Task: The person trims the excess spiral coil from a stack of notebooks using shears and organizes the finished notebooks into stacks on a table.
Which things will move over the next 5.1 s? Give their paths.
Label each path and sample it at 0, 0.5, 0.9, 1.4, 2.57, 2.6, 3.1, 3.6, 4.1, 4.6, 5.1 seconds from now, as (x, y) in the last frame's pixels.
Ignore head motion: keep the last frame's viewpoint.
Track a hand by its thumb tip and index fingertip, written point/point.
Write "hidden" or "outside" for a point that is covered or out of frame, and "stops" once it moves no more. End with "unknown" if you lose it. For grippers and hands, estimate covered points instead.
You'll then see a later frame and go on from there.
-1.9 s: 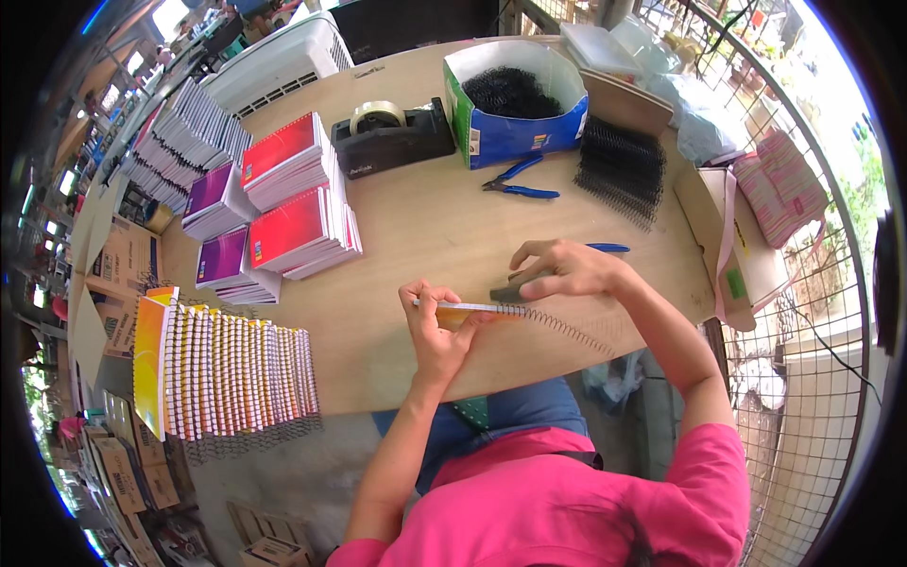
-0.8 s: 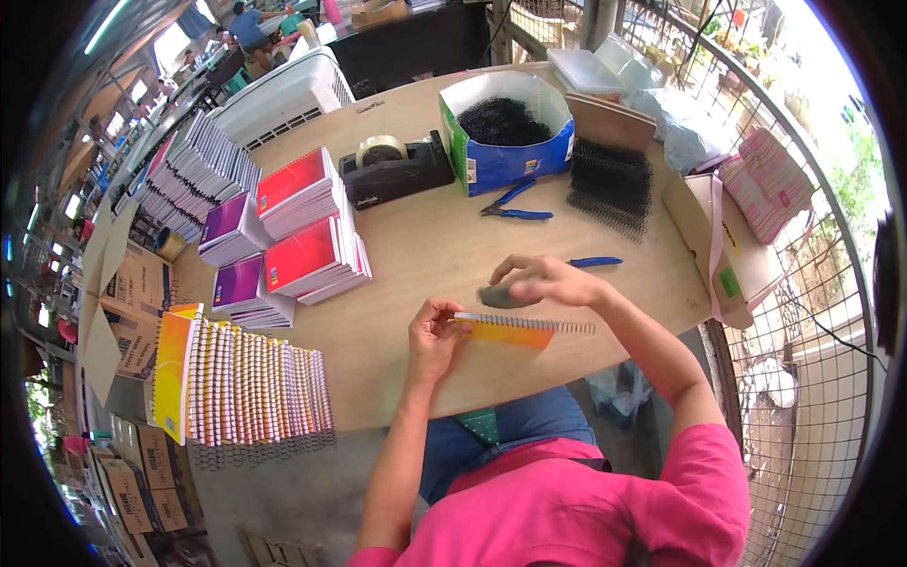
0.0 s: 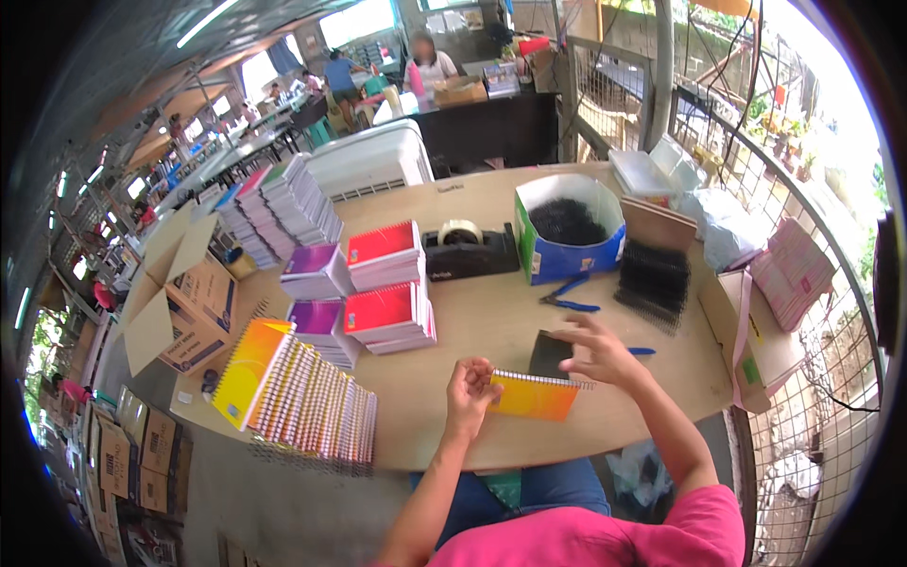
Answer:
yellow-orange spiral notebook: (533, 397) (519, 377) (512, 386) (517, 397) (268, 357) (268, 357) (247, 378) (257, 348) stops
blue-handled shears: (635, 352) (598, 340) (509, 348) (516, 351) (629, 364) stops
left hand: (503, 383)/(483, 363) (490, 362)/(463, 333) (481, 368)/(439, 331) (487, 367)/(438, 328) (192, 421)/(228, 372) (192, 424)/(229, 372) (183, 388)/(232, 333) unknown
right hand: (562, 369)/(557, 335) (596, 352)/(594, 317) (522, 356)/(502, 330) (530, 364)/(515, 338) (286, 318)/(299, 294) (290, 325)/(304, 301) (254, 375)/(247, 323) (370, 395)/(389, 365) (362, 386)/(378, 355) (274, 438)/(268, 298) (586, 382)/(588, 321)

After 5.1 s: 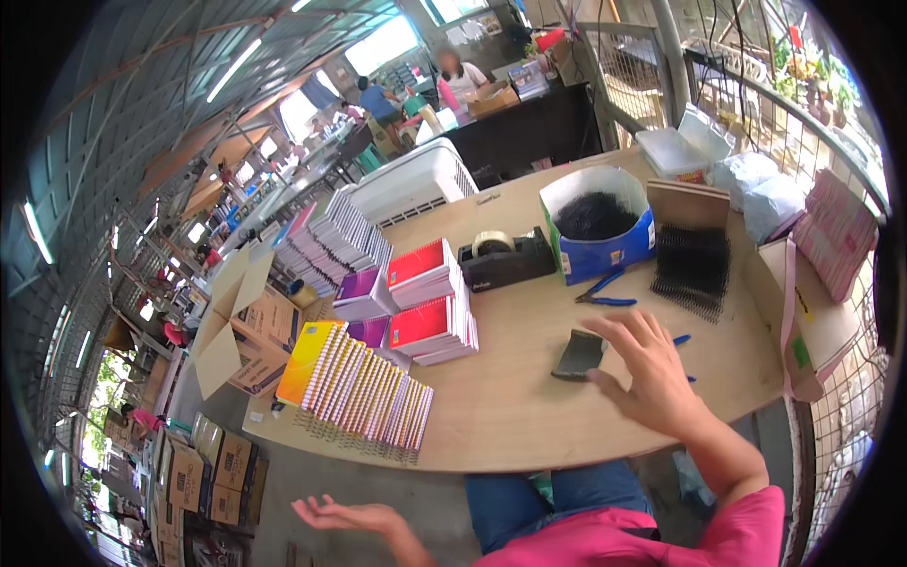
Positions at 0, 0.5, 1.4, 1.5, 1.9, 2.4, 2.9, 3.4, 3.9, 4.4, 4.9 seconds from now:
dark grey curved pad: (578, 356) (601, 350) (610, 344) stops
blue-handled shears: (682, 347) (688, 319) (513, 420) (510, 422) (527, 398) (553, 390) (486, 438) (445, 441) (452, 435) (438, 439) (438, 439)
left hand: (322, 505)/(301, 493) (610, 379)/(596, 338) (509, 434)/(476, 417) (502, 448)/(474, 433) (416, 442)/(359, 443) (530, 538)/(563, 469) (380, 493)/(367, 479) (430, 457)/(400, 452) (422, 439)/(410, 447) (428, 458)/(398, 449) (424, 451)/(402, 450)
right hand: (599, 380)/(592, 317) (688, 334)/(688, 312) (507, 447)/(500, 406) (506, 448)/(504, 408) (514, 420)/(524, 388) (538, 411)/(553, 383) (489, 455)/(492, 418) (449, 457)/(452, 426) (457, 450)/(460, 419) (446, 453)/(447, 424) (443, 454)/(449, 426)

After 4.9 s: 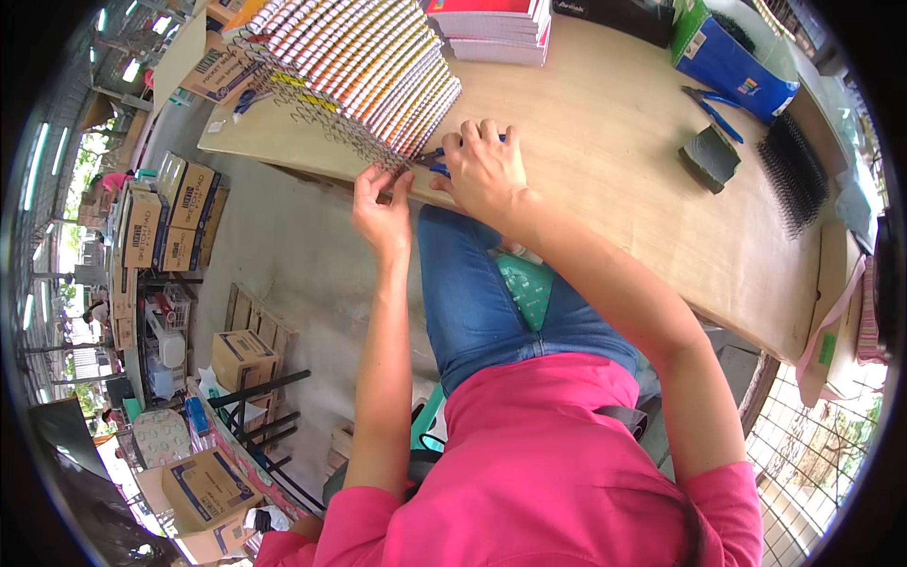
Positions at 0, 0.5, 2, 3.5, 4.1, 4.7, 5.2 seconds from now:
blue-handled shears: (437, 160) (437, 165) (425, 160) (419, 160) (422, 156) (412, 153) (409, 146)
bunch of black coil offcuts: hidden hidden (381, 170) (374, 173) (365, 182) (362, 178) (354, 176)
left hand: (411, 172)/(380, 165) (403, 176)/(381, 166) (395, 170)/(388, 159) (383, 167)/(376, 154) (377, 159)/(369, 159) (374, 156)/(369, 153) (364, 155)/(358, 152)
right hand: (437, 183)/(458, 147) (440, 190)/(461, 154) (428, 184)/(452, 156) (418, 181)/(444, 154) (419, 179)/(448, 148) (408, 176)/(438, 146) (409, 167)/(437, 136)

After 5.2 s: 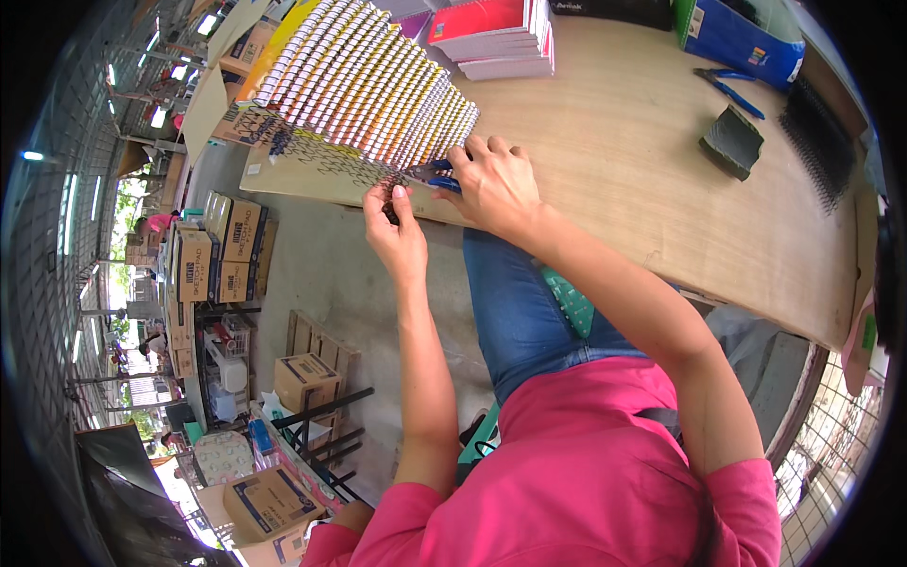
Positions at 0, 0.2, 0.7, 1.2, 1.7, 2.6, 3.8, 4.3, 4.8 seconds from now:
blue-handled shears: (438, 174) (436, 176) (432, 174) (433, 168) (427, 167) (419, 165) (433, 154) (609, 70) (609, 97)
bunch of black coil offcuts: (391, 208) (391, 207) (385, 205) (381, 201) (377, 199) (367, 195) (362, 197) outside hidden
left hand: (398, 187)/(392, 185) (396, 186)/(392, 184) (392, 183)/(387, 180) (388, 176)/(383, 173) (381, 183)/(378, 178) (367, 187)/(365, 182) (367, 182)/(371, 180) unknown
right hand: (442, 194)/(463, 161) (440, 196)/(461, 169) (440, 194)/(462, 168) (449, 185)/(462, 157) (431, 185)/(453, 153) (435, 182)/(449, 152) (455, 162)/(458, 136) (609, 84)/(592, 85) (615, 67)/(578, 73)

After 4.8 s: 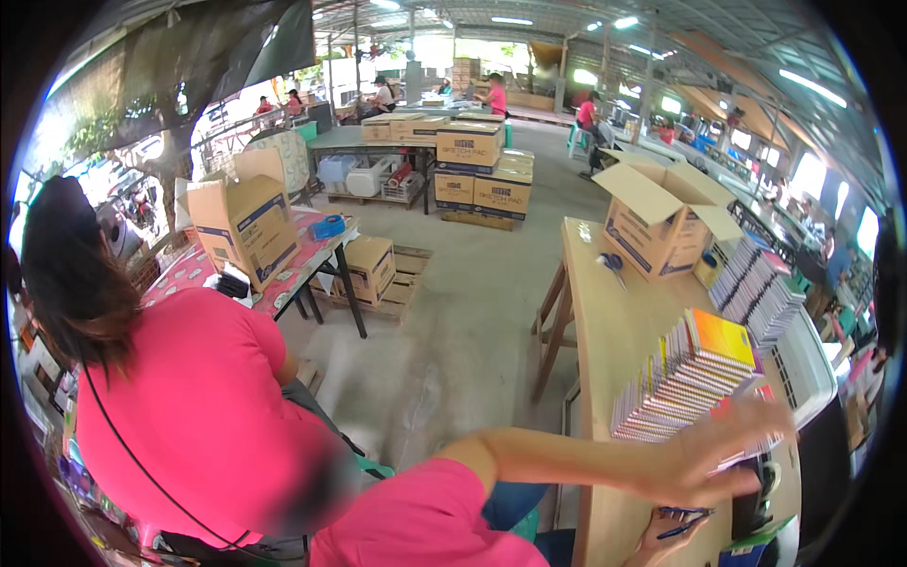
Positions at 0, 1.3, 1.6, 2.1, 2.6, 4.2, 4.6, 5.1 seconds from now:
blue-handled shears: (682, 520) (689, 521) (681, 487) (653, 422) (652, 415) (658, 412) (664, 413) (666, 406)
left hand: (740, 495)/(784, 440) (605, 381)/(562, 335) (594, 361)/(588, 345) (645, 383)/(645, 371) (644, 386)/(644, 377) (645, 381)/(647, 373) (648, 375)/(651, 368) (656, 375)/(656, 367)
right hand: (703, 517)/(695, 497) (701, 528)/(703, 505) (663, 479)/(689, 476) (641, 430)/(670, 432) (641, 422)/(666, 427) (650, 420)/(671, 426) (653, 419)/(675, 428) (655, 412)/(677, 424)

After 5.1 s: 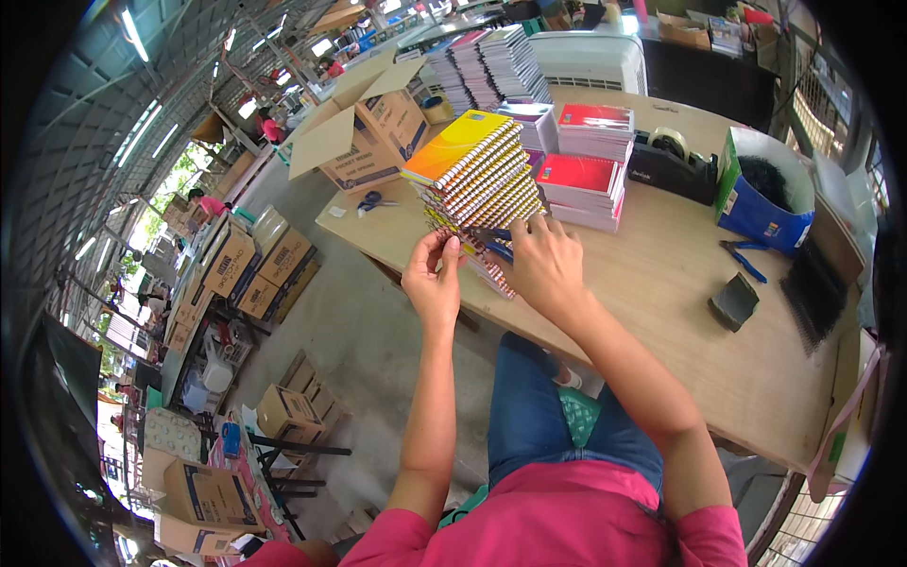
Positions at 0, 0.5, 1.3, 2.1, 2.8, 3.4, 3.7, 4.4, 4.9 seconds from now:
blue-handled shears: (495, 241) (489, 238) (489, 231) (487, 227) (499, 225) (485, 225) (492, 216) (489, 207) (495, 202)
bunch of black coil offcuts: (438, 258) (437, 257) (429, 249) (432, 244) (441, 248) (433, 227) (429, 224) (430, 222) (423, 226)
left hand: (453, 238)/(448, 232) (450, 238)/(447, 229) (443, 228)/(441, 222) (447, 227)/(443, 219) (418, 230)/(442, 224) (443, 211)/(435, 209) (440, 209)/(434, 208) (440, 207)/(434, 205) (434, 212)/(427, 202)
right hand: (494, 257)/(523, 237) (491, 253)/(518, 229) (490, 249)/(515, 223) (486, 246)/(518, 220) (499, 243)/(526, 218) (486, 245)/(513, 223) (491, 237)/(522, 211) (489, 227)/(521, 201) (490, 221)/(524, 196)

